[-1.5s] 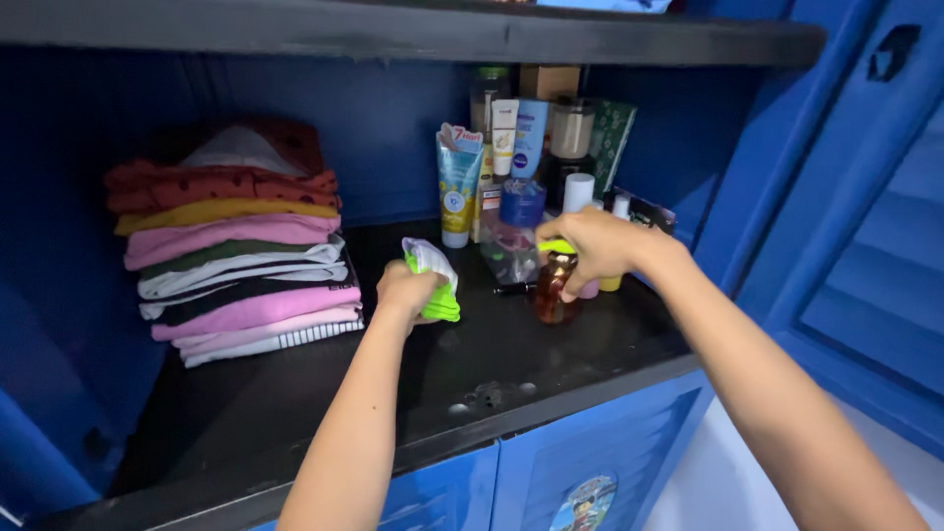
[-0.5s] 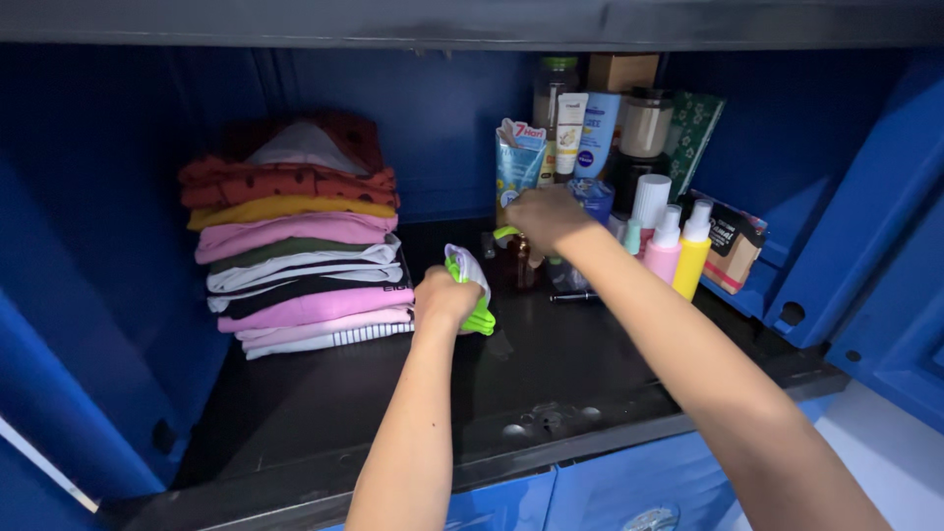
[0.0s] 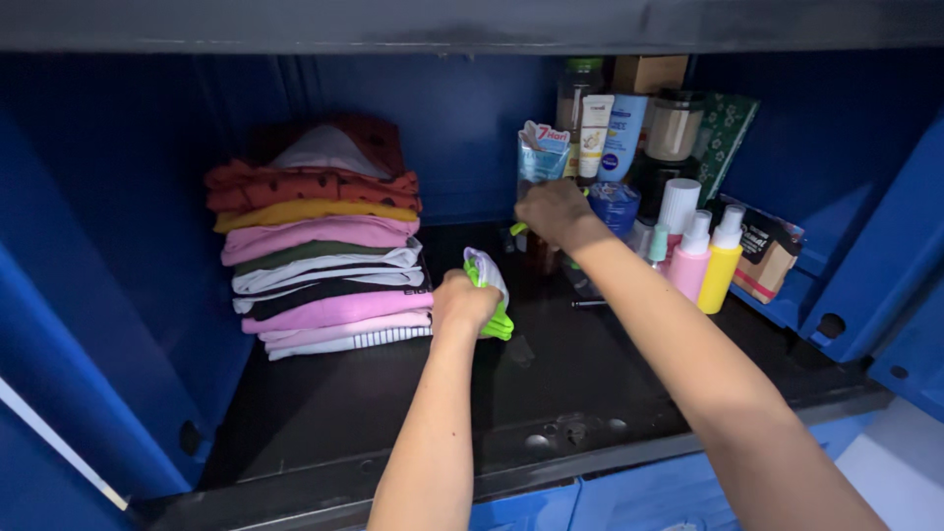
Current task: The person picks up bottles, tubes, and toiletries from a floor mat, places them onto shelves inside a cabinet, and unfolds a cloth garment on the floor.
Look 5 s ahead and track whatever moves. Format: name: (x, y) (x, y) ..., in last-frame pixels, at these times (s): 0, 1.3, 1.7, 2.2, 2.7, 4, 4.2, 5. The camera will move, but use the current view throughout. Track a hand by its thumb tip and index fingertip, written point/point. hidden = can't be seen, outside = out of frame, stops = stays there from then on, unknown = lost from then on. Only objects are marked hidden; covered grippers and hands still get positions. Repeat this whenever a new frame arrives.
amber glass bottle: (541, 251) (555, 228) stops
lime green razor: (521, 229) (694, 217) (783, 240) (829, 262) (833, 267) (821, 244) (825, 246) (847, 250)
folded green and white cloth bundle: (490, 294) (494, 292) (507, 293) (515, 291) (673, 287) (776, 311) (776, 311) (774, 293)
left hand: (493, 293)/(465, 280) (504, 291)/(474, 280) (518, 292)/(488, 280) (528, 291)/(498, 280) (688, 288)/(675, 281) (778, 311)/(768, 294) (781, 310)/(766, 292) (783, 294)/(775, 275)
right hand: (555, 241)/(541, 223) (654, 220)/(637, 215) (773, 213)/(806, 160) (848, 194)/(848, 175) (843, 164)/(834, 161) (817, 154)/(812, 145) (812, 148)/(803, 143) (814, 134)/(808, 130)

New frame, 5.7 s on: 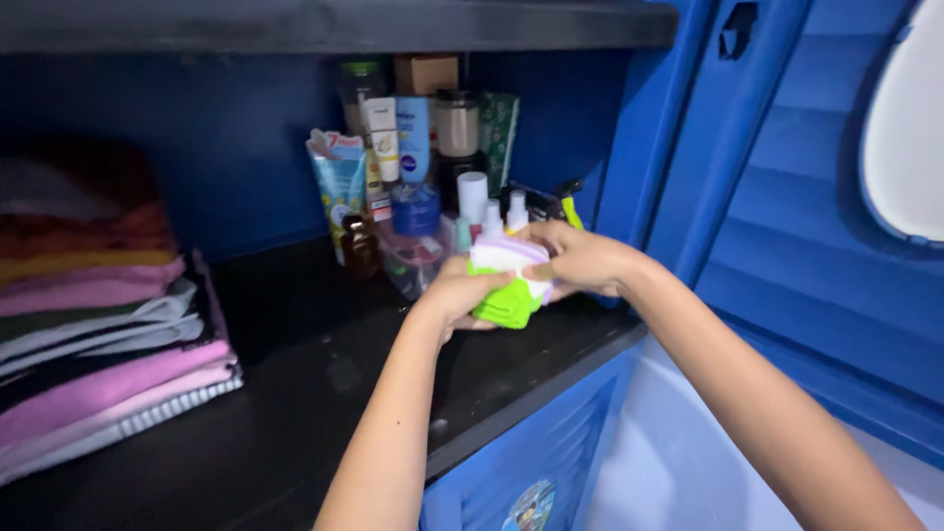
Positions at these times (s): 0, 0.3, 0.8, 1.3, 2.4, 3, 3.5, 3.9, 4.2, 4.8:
folded green and white cloth bundle: (509, 280) (515, 324) (448, 281) (256, 295) (319, 219) outside outside outside outside outside
left hand: (511, 271)/(496, 266) (491, 301)/(482, 307) (430, 276)/(445, 274) (252, 299)/(254, 291) (301, 228)/(318, 206) unknown
right hand: (520, 276)/(505, 252) (533, 313)/(513, 287) (456, 263)/(448, 226) (269, 282)/(263, 274) (348, 228)/(315, 167) outside outside outside outside outside

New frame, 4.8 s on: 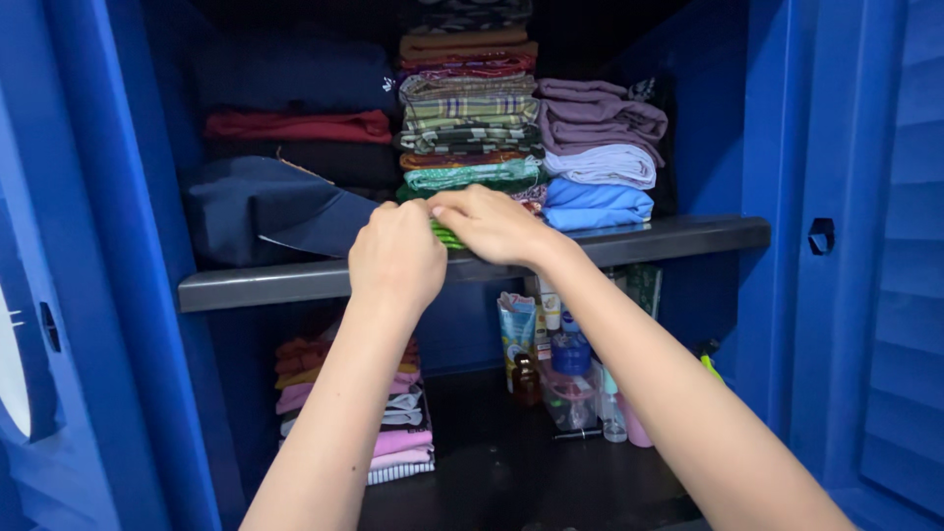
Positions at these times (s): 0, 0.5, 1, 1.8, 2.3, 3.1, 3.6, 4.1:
folded green and white cloth bundle: (447, 233) (539, 228) (667, 213) (672, 200) (688, 197) (678, 179) hidden hidden
left hand: (424, 223)/(426, 215) (505, 227)/(515, 216) (628, 207)/(635, 185) (643, 211)/(643, 200) (679, 205)/(653, 190) (567, 308)/(575, 274) outside outside
right hand: (437, 212)/(425, 211) (533, 215)/(521, 216) (677, 205)/(651, 199) (685, 189)/(660, 186) (708, 196)/(700, 192) (577, 289)/(583, 276) outside outside

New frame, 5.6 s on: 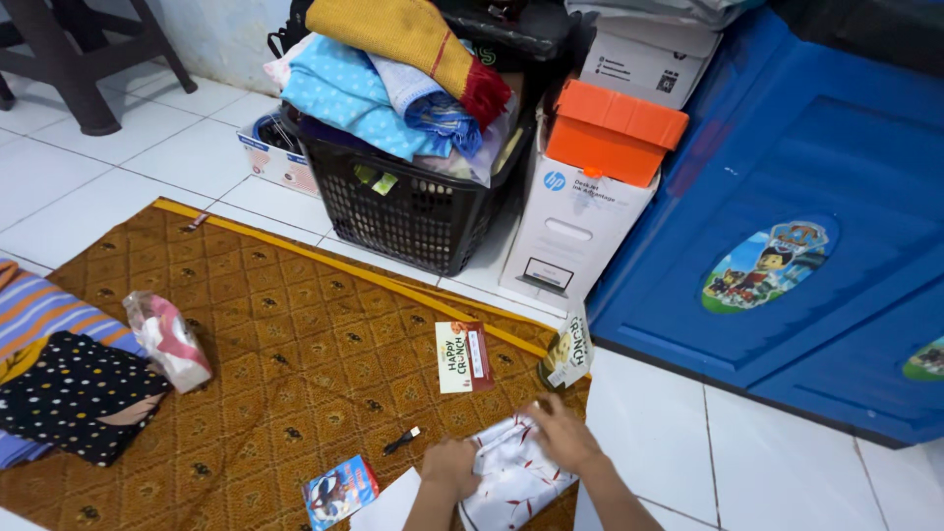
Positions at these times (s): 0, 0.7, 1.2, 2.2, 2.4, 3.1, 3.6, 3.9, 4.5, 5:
white floral satin garment: (515, 472) (510, 462) (492, 470) (479, 497) (483, 490) (494, 486) (494, 477) (488, 480) (504, 517) (502, 512)
left hand: (477, 480)/(470, 455) (471, 461)/(478, 444) outside/(456, 467) (427, 488)/(423, 485) (430, 487)/(430, 475) (377, 460)/(380, 430) (380, 464)/(385, 444) outside/(398, 510) outside outside
right hand: (530, 437)/(520, 410) (531, 443)/(526, 425) (528, 522)/(534, 498) (508, 522)/(515, 502) outside/(478, 516) (630, 469)/(640, 446) (586, 442)/(565, 410) (618, 486)/(613, 471) outside outside

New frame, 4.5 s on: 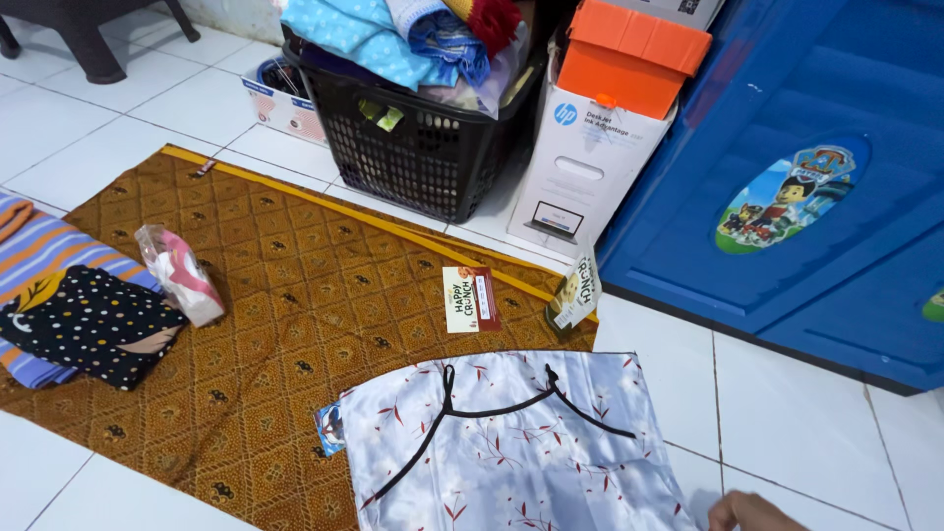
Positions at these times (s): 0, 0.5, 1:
left hand: (406, 524)/(413, 515) (399, 519)/(405, 521) (427, 461)/(431, 447)
right hand: outside/(717, 526) (697, 497)/(689, 490) (577, 388)/(575, 375)

